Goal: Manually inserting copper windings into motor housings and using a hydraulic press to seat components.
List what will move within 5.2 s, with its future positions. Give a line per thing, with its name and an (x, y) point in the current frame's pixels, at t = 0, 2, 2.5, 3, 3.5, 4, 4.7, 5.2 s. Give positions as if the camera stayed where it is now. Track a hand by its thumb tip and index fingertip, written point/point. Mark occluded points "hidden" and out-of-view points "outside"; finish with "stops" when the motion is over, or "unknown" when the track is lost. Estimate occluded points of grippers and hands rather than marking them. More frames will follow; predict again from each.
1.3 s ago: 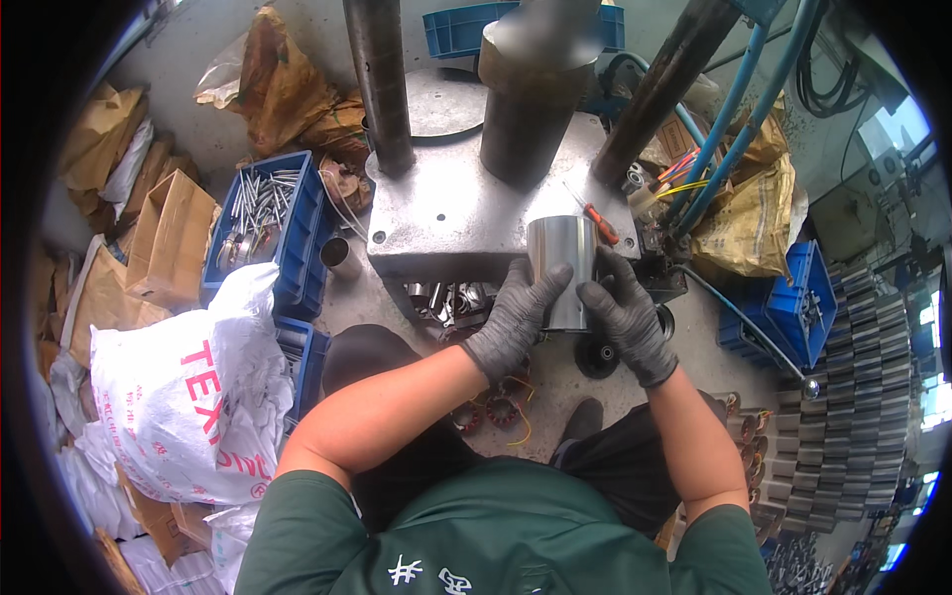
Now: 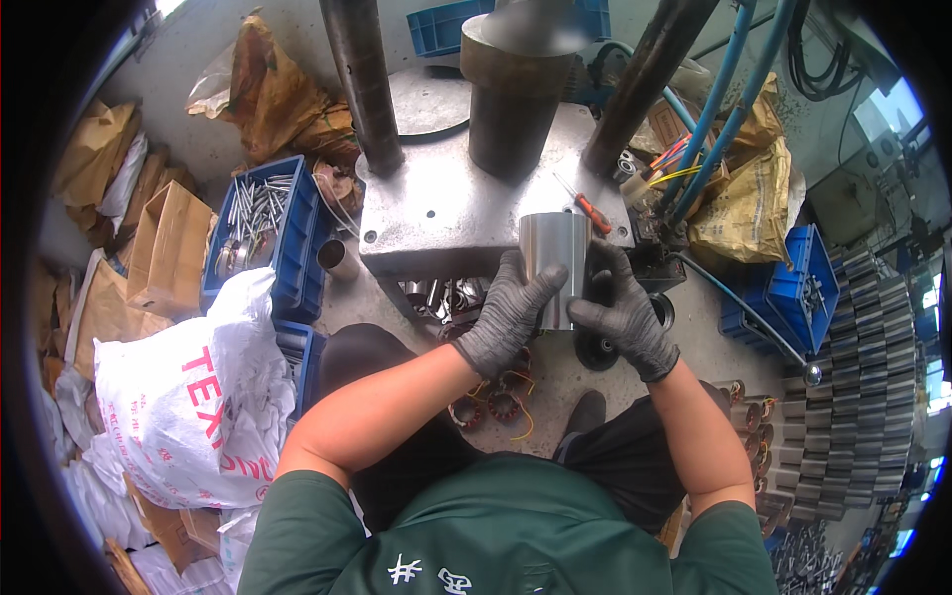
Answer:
shiny steel motor housing: (555, 268) (782, 454) (771, 486) hidden hidden hidden hidden hidden
copper-wound stator with lead wires: hidden hidden hidden hidden hidden hidden (536, 332) (613, 276)
left hand: (561, 263)/(547, 249) (523, 372)/(547, 343) (531, 387)/(539, 351) (512, 376)/(527, 336) (536, 280)/(542, 236) (548, 243)/(544, 203) (549, 235)/(543, 204) (595, 287)/(590, 269)
right hand: (572, 312)/(591, 243) (791, 459)/(787, 459) (777, 486)/(773, 488) (735, 408)/(731, 413) (603, 342)/(600, 333) (453, 325)/(452, 305) (549, 327)/(547, 306) (634, 299)/(634, 264)

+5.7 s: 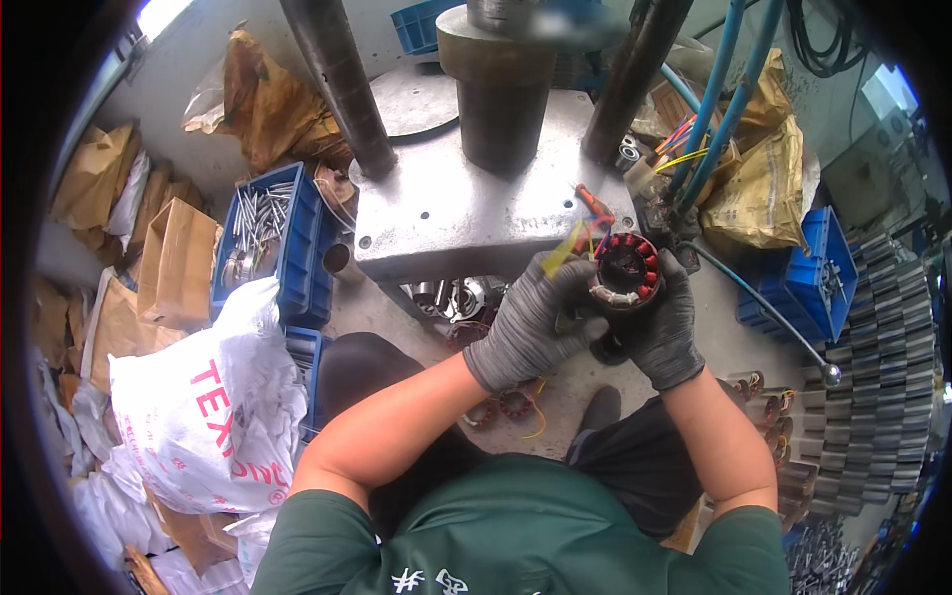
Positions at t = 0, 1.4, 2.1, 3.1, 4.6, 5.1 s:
copper-wound stator with lead wires: (625, 272) (584, 287) (568, 303) (628, 230) outside outside
left hand: (595, 322)/(595, 267) (585, 289)/(571, 265) (571, 291)/(562, 271) (618, 278)/(628, 168) outside (304, 94)/(303, 78)
right hand: (661, 252)/(614, 241) (592, 303)/(595, 249) (544, 346)/(581, 252) (614, 273)/(634, 196) (547, 349)/(537, 313) (595, 328)/(591, 316)

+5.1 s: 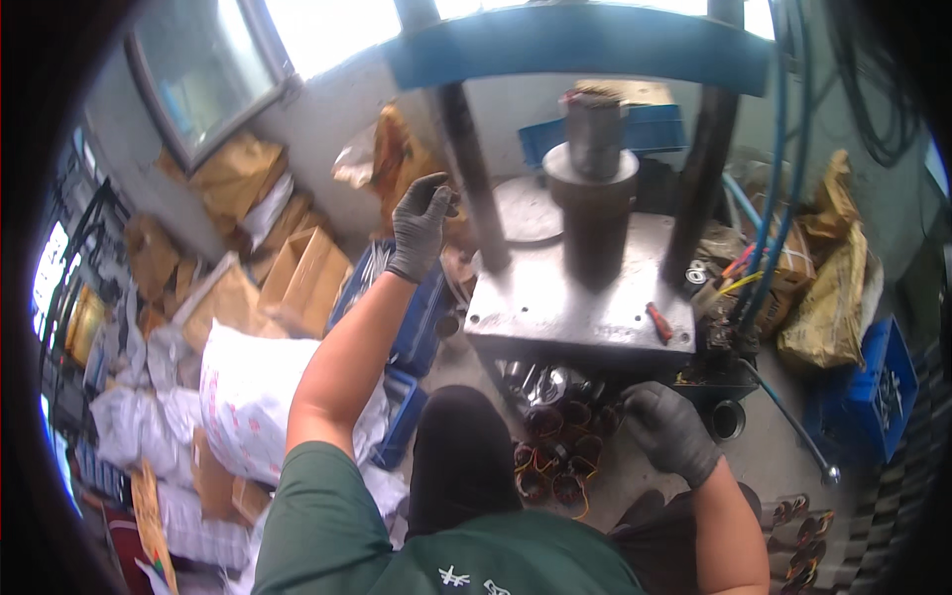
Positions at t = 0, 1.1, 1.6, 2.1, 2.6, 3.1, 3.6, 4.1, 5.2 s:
shiny steel motor housing: (449, 326) (443, 360) (436, 299) (617, 330) (608, 330) (580, 321) (565, 311) (559, 239) (663, 79)
blue press lever with chrome ball knob: (793, 421) (793, 421) (793, 421) (793, 421) (793, 421) (794, 415) (799, 355) (784, 347) hidden
left hand: (451, 193)/(451, 179) (446, 367)/(437, 367) (391, 316)/(406, 308) (617, 343)/(629, 321) (585, 323)/(625, 327) (539, 303)/(595, 306) (555, 304)/(587, 308) (565, 264)/(558, 230) (634, 106)/(618, 48)
right hand: (633, 417)/(631, 406) (613, 454)/(622, 410) (599, 414)/(611, 362) (648, 362)/(628, 335) (628, 380)/(641, 343) (836, 484)/(842, 464) (875, 327)/(875, 320) (868, 303)/(889, 296) (859, 306)/(871, 296)

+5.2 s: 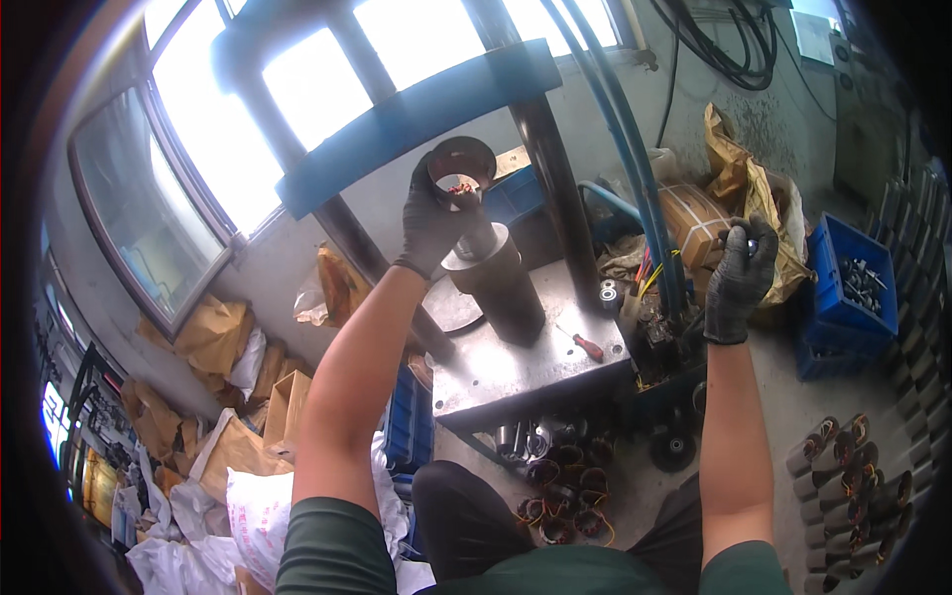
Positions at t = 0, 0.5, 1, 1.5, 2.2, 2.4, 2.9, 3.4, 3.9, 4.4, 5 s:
shiny steel motor housing: (460, 173) (432, 160) (436, 166) (444, 173) (446, 169) (449, 170) (448, 172) (446, 178) (447, 180) stops
blue press lever with chrome ball knob: hidden (715, 306) (718, 318) (718, 333) (727, 389) (729, 390) (727, 388) (711, 349) (714, 354) (729, 388) (727, 388)
left hand: (471, 193)/(443, 154) (457, 167)/(420, 155) (453, 166)/(426, 160) (480, 211)/(445, 194) (481, 206)/(447, 195) (484, 206)/(444, 194) (484, 208)/(443, 196) (467, 208)/(448, 199) (480, 208)/(449, 194) (483, 204)/(470, 193) (472, 209)/(453, 205)
right hand: (737, 231)/(746, 215) (745, 225)/(743, 215) (737, 214)/(729, 214) (735, 293)/(740, 286) (733, 465)/(749, 460) (734, 463)/(750, 462) (742, 459)/(750, 457) (730, 347)/(734, 330) (730, 377)/(728, 329) (745, 461)/(743, 454) (739, 452)/(749, 450)

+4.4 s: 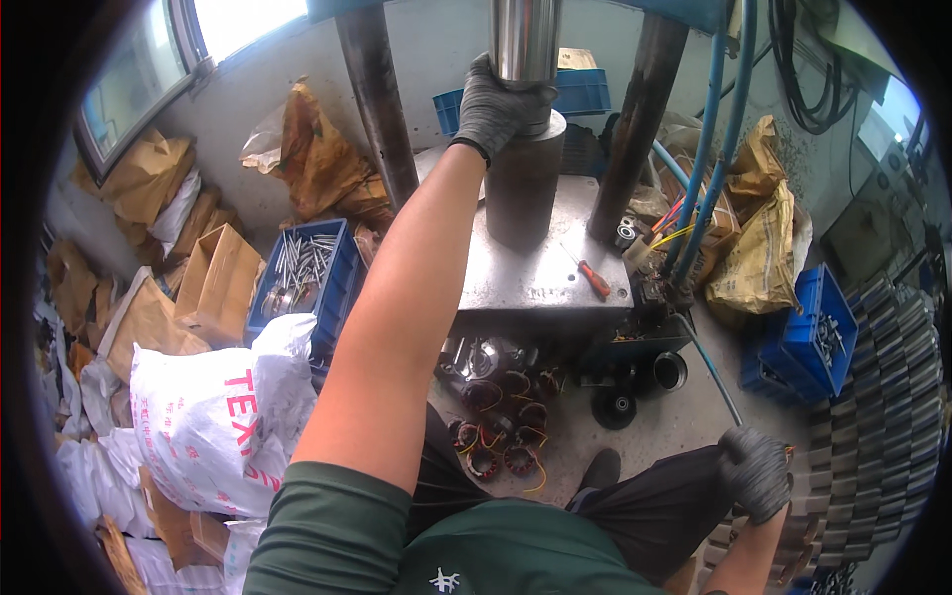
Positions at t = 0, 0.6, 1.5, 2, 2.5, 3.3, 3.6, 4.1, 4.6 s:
shiny steel motor housing: (525, 39) (520, 43) (519, 61) (516, 68) (519, 73) stops
left hand: (550, 79)/(531, 63) (534, 79)/(502, 68) (538, 84)/(503, 69) (535, 88)/(504, 75) (539, 93)/(507, 82) stops
right hand: (727, 454)/(726, 446) (725, 444)/(734, 445) (742, 435)/(739, 418) (733, 449)/(730, 438) (739, 442)/(732, 428) (746, 437)/(736, 419) stops

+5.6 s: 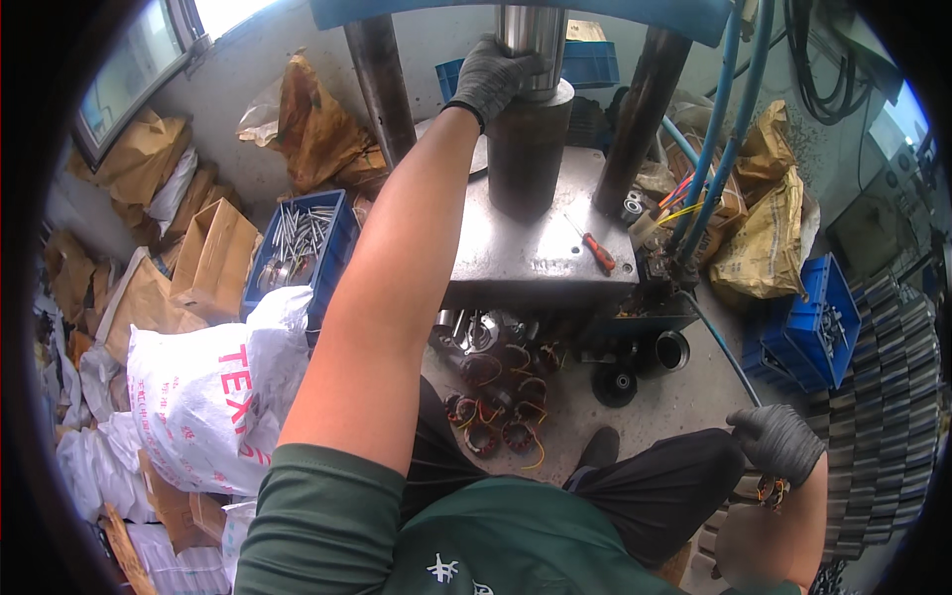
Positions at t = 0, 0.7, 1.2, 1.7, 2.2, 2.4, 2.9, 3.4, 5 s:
shiny steel motor housing: (531, 46) (536, 47) (530, 59) (481, 222) (481, 216) (464, 206) (447, 200) (484, 207) (770, 531)
short dark metal spacer sleeve: (535, 94) (535, 94) (531, 125) (529, 261) (527, 252) (519, 252) (567, 71) (534, 66) hidden
blue press lever with chrome ball knob: (729, 358) (754, 285) (757, 265) (730, 324) (741, 334) stops
left hand: (544, 65)/(515, 56) (555, 59)/(517, 26) (559, 89)/(515, 54) (497, 227)/(495, 216) (496, 216)/(498, 207) (474, 207)/(476, 203) (444, 195)/(458, 191) (504, 216)/(484, 196) (487, 382)/(491, 372)
right hand: (744, 435)/(736, 418) (821, 229)/(820, 202) (797, 165)/(812, 153) (752, 355)/(759, 321) (509, 286)/(539, 202) (520, 290)/(546, 223) (556, 101)/(575, 74) (547, 123)/(568, 107) (775, 536)/(770, 533)

